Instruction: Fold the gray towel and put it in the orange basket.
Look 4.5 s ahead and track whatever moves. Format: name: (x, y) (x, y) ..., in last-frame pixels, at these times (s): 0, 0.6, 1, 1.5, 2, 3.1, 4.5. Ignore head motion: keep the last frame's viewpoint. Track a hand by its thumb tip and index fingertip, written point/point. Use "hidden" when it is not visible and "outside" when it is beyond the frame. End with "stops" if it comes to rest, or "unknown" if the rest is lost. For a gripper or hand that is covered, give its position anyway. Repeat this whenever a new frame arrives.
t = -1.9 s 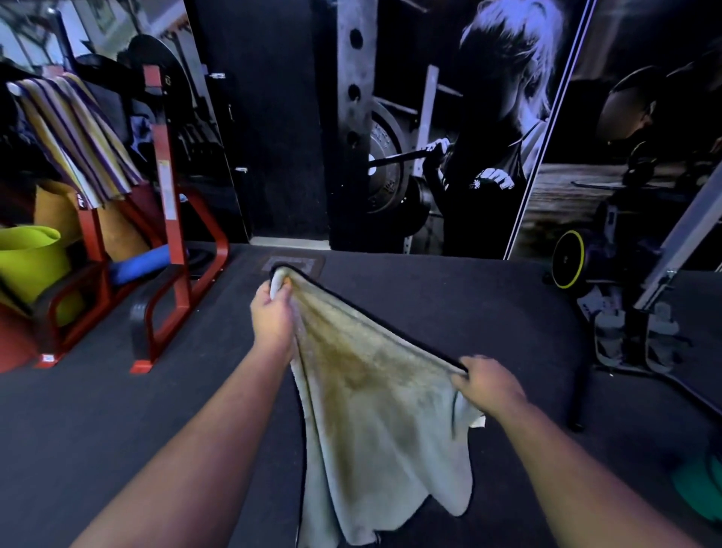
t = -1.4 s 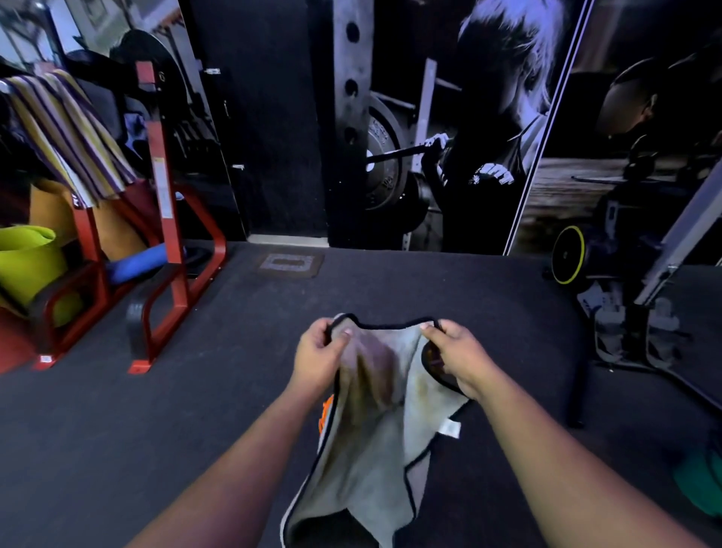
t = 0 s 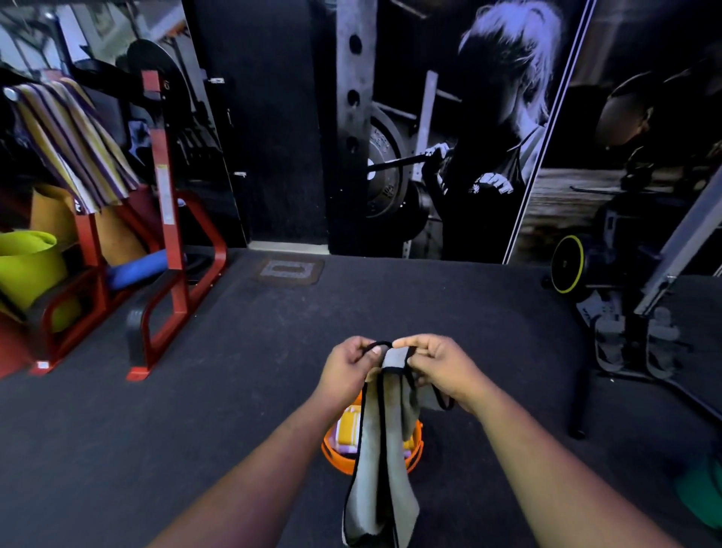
gray towel with black trim: (381, 446) (382, 452) (386, 453) (378, 438) (404, 434) (412, 439) (391, 438)
left hand: (377, 349)/(379, 353) (388, 363)/(396, 364) (373, 360)/(379, 358) (299, 332)/(305, 334) (369, 364)/(364, 354) (352, 392)/(348, 398) (343, 329)/(351, 326)
right hand: (410, 360)/(395, 349) (395, 362)/(398, 356) (406, 394)/(424, 396) (450, 369)/(470, 372) (472, 318)/(488, 301) (423, 342)/(423, 329) (442, 376)/(437, 373)

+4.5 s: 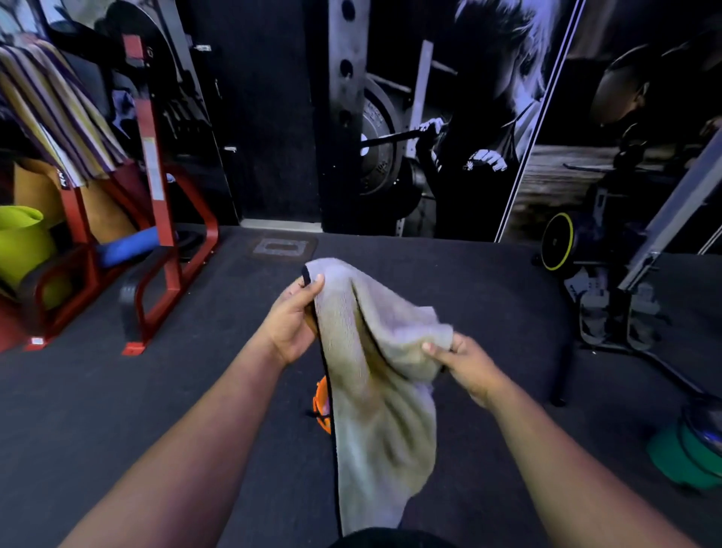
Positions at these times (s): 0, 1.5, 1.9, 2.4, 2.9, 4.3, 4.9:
gray towel with black trim: (378, 390) (369, 356) (371, 367) (361, 339) (365, 347) (339, 382) (363, 361)
left hand: (333, 289)/(340, 288) (313, 291)/(294, 270) (304, 310)/(300, 300) (306, 236)/(300, 233) (301, 284)/(310, 286) (290, 363)/(292, 350) (322, 357)/(341, 347)
right hand: (427, 334)/(423, 332) (447, 304)/(452, 284) (449, 313)/(444, 306) (425, 333)/(426, 322) (441, 299)/(427, 299) (396, 373)/(400, 367) (401, 358)/(398, 356)

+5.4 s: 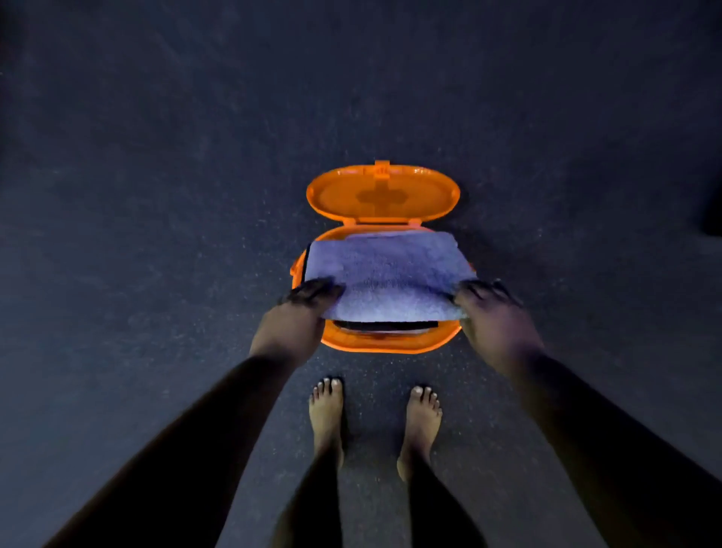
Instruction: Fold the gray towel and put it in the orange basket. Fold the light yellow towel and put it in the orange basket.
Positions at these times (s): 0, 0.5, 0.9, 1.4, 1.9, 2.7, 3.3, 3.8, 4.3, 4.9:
gray towel with black trim: (387, 278) (386, 277) (385, 271) (385, 274) (385, 275) (420, 298) (420, 298) (420, 298) hidden hidden
left hand: (315, 323)/(338, 296) (333, 291)/(331, 275) (380, 278)/(369, 242) (379, 284)/(370, 250) (377, 284)/(371, 250) (394, 351)/(376, 283) outside unknown
right hand: (468, 329)/(458, 310) (444, 297)/(443, 281) (438, 246)/(437, 235) (390, 280)/(400, 249) (389, 279)/(400, 248) (453, 360)/(495, 332) unknown

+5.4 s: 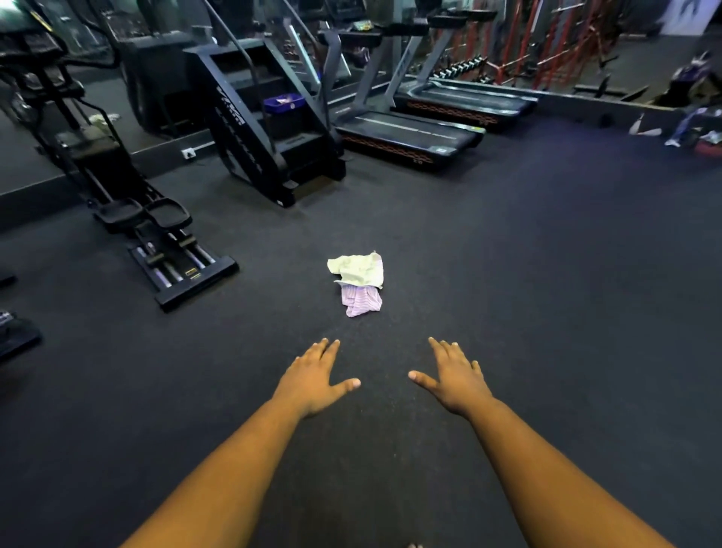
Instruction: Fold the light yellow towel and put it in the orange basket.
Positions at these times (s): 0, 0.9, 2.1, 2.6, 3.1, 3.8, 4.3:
light yellow towel: (358, 269) (358, 269) (356, 265) (351, 244) (337, 211) (334, 240) (326, 331)
left hand: (359, 373)/(335, 333) (348, 227)/(334, 222) (357, 287)/(347, 287) (350, 269)/(339, 269) (333, 214)/(313, 216) (337, 254)/(309, 273) (354, 357)/(331, 406)
right hand: (410, 365)/(434, 332) (374, 222)/(389, 214) (371, 288)/(371, 284) (368, 263)/(368, 263) (344, 209)/(338, 211) (312, 236)/(307, 243) (292, 328)/(291, 331)

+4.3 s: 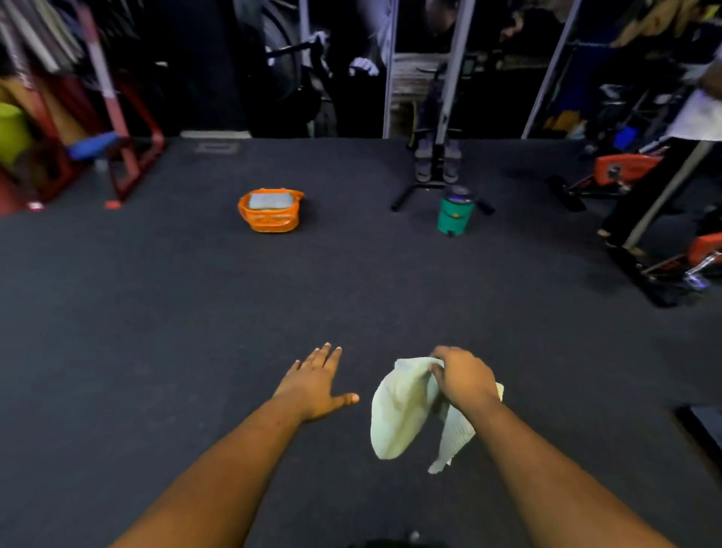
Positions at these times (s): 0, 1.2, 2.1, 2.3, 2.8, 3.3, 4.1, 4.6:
light yellow towel: (417, 407) (248, 201) (217, 135) (208, 128) (208, 114) (202, 103) (216, 110) (216, 91)
left hand: (357, 392)/(336, 340) (208, 199)/(191, 182) (200, 114)/(194, 118) (195, 106)/(188, 107) (175, 97)/(169, 100) (192, 87)/(194, 86) (207, 85)/(206, 77) (199, 67)/(198, 64)
right hand: (432, 361)/(433, 363) (248, 171)/(249, 173) (230, 111)/(234, 113) (236, 105)/(238, 106) (234, 92)/(238, 92) (217, 84)/(211, 82) (225, 83)/(231, 84) (234, 69)/(233, 62)

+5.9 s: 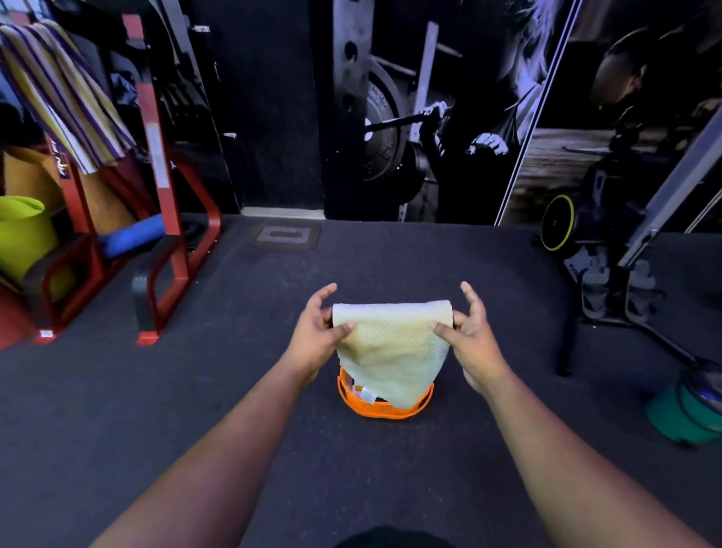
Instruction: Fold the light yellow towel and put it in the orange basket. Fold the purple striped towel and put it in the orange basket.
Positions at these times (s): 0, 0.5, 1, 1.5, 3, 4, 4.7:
light yellow towel: (391, 348) (375, 375) (399, 335) (398, 313) (386, 374) (388, 362) (388, 362)
left hand: (353, 327)/(336, 288) (353, 341)/(352, 318) (373, 323)/(373, 325) (378, 315)/(382, 317) (385, 379)/(381, 362) (386, 359)/(379, 344) (419, 344)/(427, 326)
right hand: (429, 343)/(450, 299) (412, 338)/(414, 327) (425, 326)/(424, 322) (421, 315)/(415, 312) (389, 377)/(394, 365) (400, 359)/(409, 353) (446, 354)/(474, 366)

